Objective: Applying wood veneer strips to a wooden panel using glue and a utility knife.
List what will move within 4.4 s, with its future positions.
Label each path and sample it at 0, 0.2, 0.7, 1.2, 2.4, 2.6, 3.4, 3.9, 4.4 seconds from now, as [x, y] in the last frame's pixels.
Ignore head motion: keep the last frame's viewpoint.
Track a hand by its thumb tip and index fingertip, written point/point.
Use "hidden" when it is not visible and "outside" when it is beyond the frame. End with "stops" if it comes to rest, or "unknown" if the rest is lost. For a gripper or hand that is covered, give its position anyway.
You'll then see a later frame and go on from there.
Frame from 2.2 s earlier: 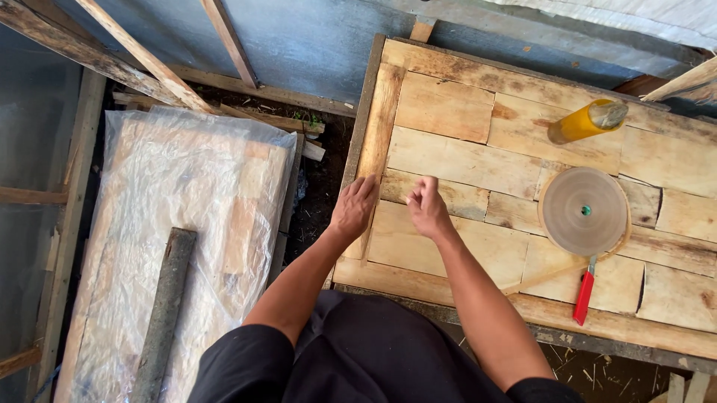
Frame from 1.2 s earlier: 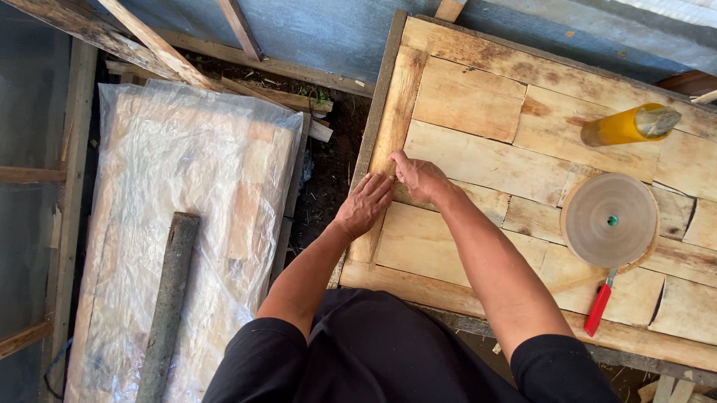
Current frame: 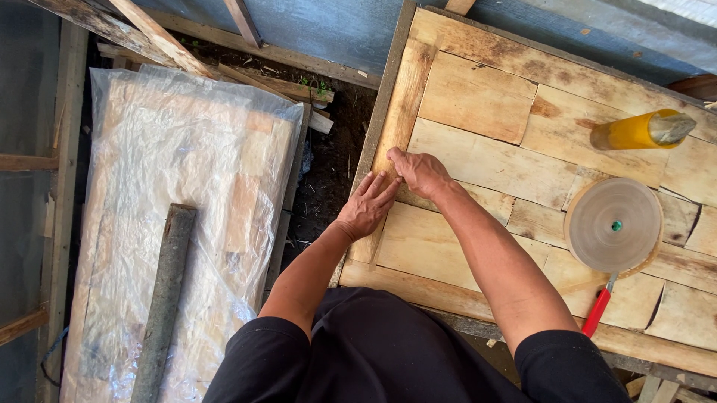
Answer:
left hand: [387, 209]/[395, 193] [386, 210]/[392, 197] [386, 211]/[394, 196] [386, 210]/[396, 193] [387, 210]/[393, 194] [385, 206]/[393, 187] [367, 255]/[369, 251] [335, 244]/[338, 255] [325, 239]/[326, 245]
right hand: [404, 169]/[393, 157] [408, 168]/[393, 157] [412, 177]/[394, 156] [412, 174]/[406, 147] [399, 162]/[438, 139] [399, 168]/[435, 147] [381, 273]/[371, 258] [362, 297]/[370, 259] [404, 310]/[431, 281]

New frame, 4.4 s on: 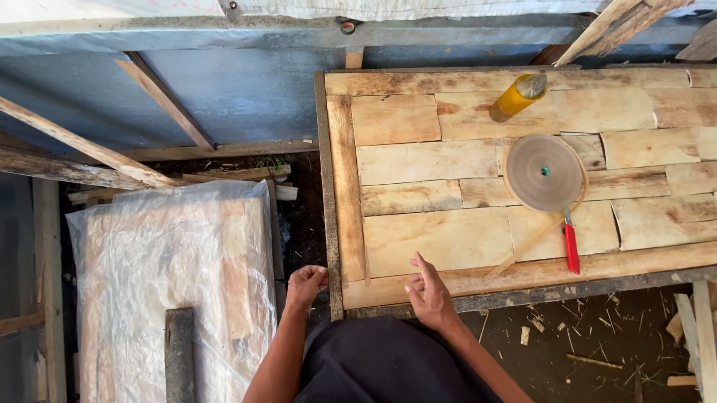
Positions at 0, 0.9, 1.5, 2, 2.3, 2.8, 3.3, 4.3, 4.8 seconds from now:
red utility knife: [570, 243] [566, 235] [563, 231] [602, 236] [515, 228] [382, 212] [382, 215] [382, 229] [375, 235]
left hand: [323, 267]/[327, 272] [320, 263]/[318, 257] [326, 279]/[324, 280] [352, 281]/[334, 267] [378, 290]/[367, 266] [381, 297]/[375, 271] [381, 300]/[374, 272] stops
right hand: [408, 287]/[418, 250] [558, 256]/[588, 246] [564, 252]/[583, 242] [588, 245]/[588, 251] [496, 234]/[500, 230] [372, 229]/[376, 228] [374, 232]/[375, 232] [379, 248]/[381, 248] [375, 254]/[376, 254]

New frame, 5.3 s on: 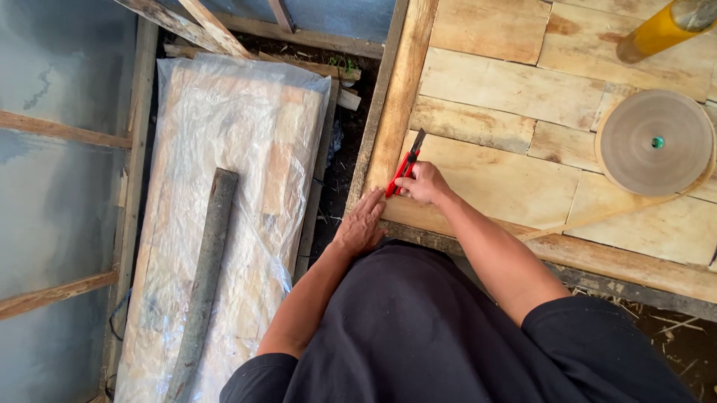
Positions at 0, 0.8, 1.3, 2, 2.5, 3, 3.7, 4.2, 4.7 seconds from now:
red utility knife: [406, 165] [410, 167] [416, 160] [414, 161] [427, 142] [426, 146] [415, 152] [404, 168] [385, 161]
left hand: [386, 232]/[384, 203] [388, 235]/[381, 204] [390, 238]/[382, 204] [388, 241]/[386, 202] [387, 241]/[386, 206] [386, 241]/[386, 206] [390, 238]/[386, 197] [373, 240]/[373, 218] [371, 229]/[368, 211]
right hand: [397, 182]/[399, 181] [399, 183]/[400, 183] [405, 174]/[408, 175] [405, 177]/[409, 177] [413, 158]/[419, 157] [412, 160]/[417, 160] [403, 169]/[407, 171] [395, 186]/[401, 186] [374, 178]/[382, 178]

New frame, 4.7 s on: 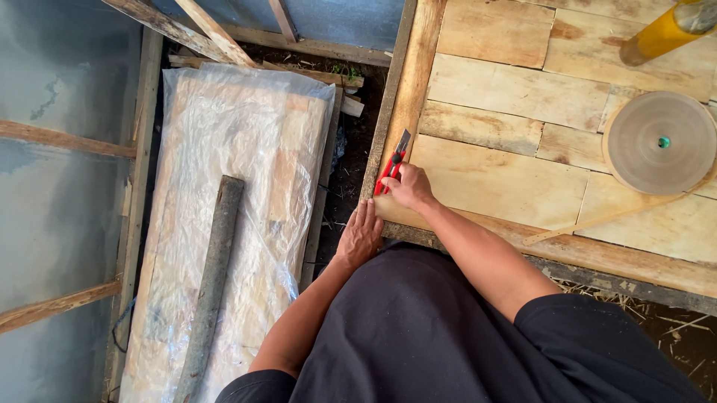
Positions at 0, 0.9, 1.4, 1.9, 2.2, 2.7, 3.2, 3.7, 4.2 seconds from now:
red utility knife: [392, 163] [389, 164] [393, 163] [389, 165] [402, 154] [445, 141] [444, 114] [445, 115] [438, 122]
left hand: [379, 231]/[376, 214] [379, 247]/[377, 217] [380, 248]/[376, 216] [382, 246]/[378, 218] [384, 245]/[379, 217] [400, 222]/[384, 208] [407, 216]/[402, 176] stops
right hand: [382, 181]/[389, 180] [383, 179]/[386, 179] [382, 178]/[388, 179] [384, 184]/[392, 185] [394, 167]/[397, 162] [428, 150]/[431, 153] [429, 128]/[435, 129] [430, 130]/[433, 130] [425, 137]/[429, 136]

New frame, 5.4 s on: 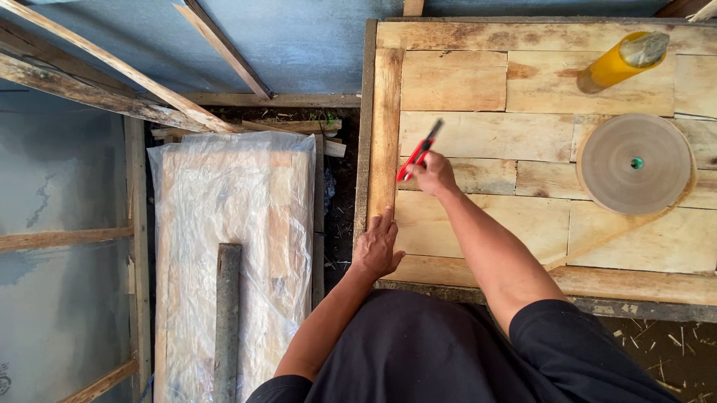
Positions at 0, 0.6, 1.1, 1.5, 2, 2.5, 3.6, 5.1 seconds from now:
red utility knife: [420, 151] [404, 163] [429, 128] [422, 121] [420, 118] [413, 125] [408, 127] [427, 16]
left hand: [404, 256]/[393, 222] [403, 255]/[392, 222] [405, 238]/[395, 207] [404, 218]/[391, 177] [404, 216]/[392, 178] [403, 216]/[391, 177] [403, 209]/[391, 175] [413, 121]/[390, 85]
right hand: [407, 167]/[413, 167] [400, 179]/[402, 171] [412, 141]/[419, 140] [409, 138]/[415, 135] [406, 135]/[413, 133] [405, 143]/[408, 142] [404, 148]/[408, 146] [410, 29]/[415, 32]

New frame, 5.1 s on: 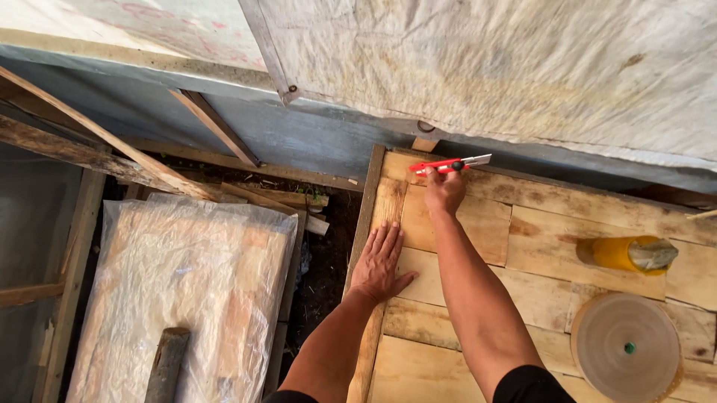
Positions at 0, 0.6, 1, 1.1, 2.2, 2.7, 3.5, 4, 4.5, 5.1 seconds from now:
red utility knife: [448, 165] [435, 171] [424, 169] [417, 175] [458, 390] stops
left hand: [416, 274]/[399, 229] [416, 273]/[399, 229] [415, 275]/[398, 230] [414, 275]/[398, 230] [410, 314]/[392, 270] outside/[405, 369] outside outside outside outside
right hand: [429, 166]/[432, 169] [417, 179]/[420, 178] [404, 172]/[408, 178] [402, 179]/[406, 181] [444, 388]/[454, 384] [633, 399]/outside [695, 399]/[692, 392] outside outside outside

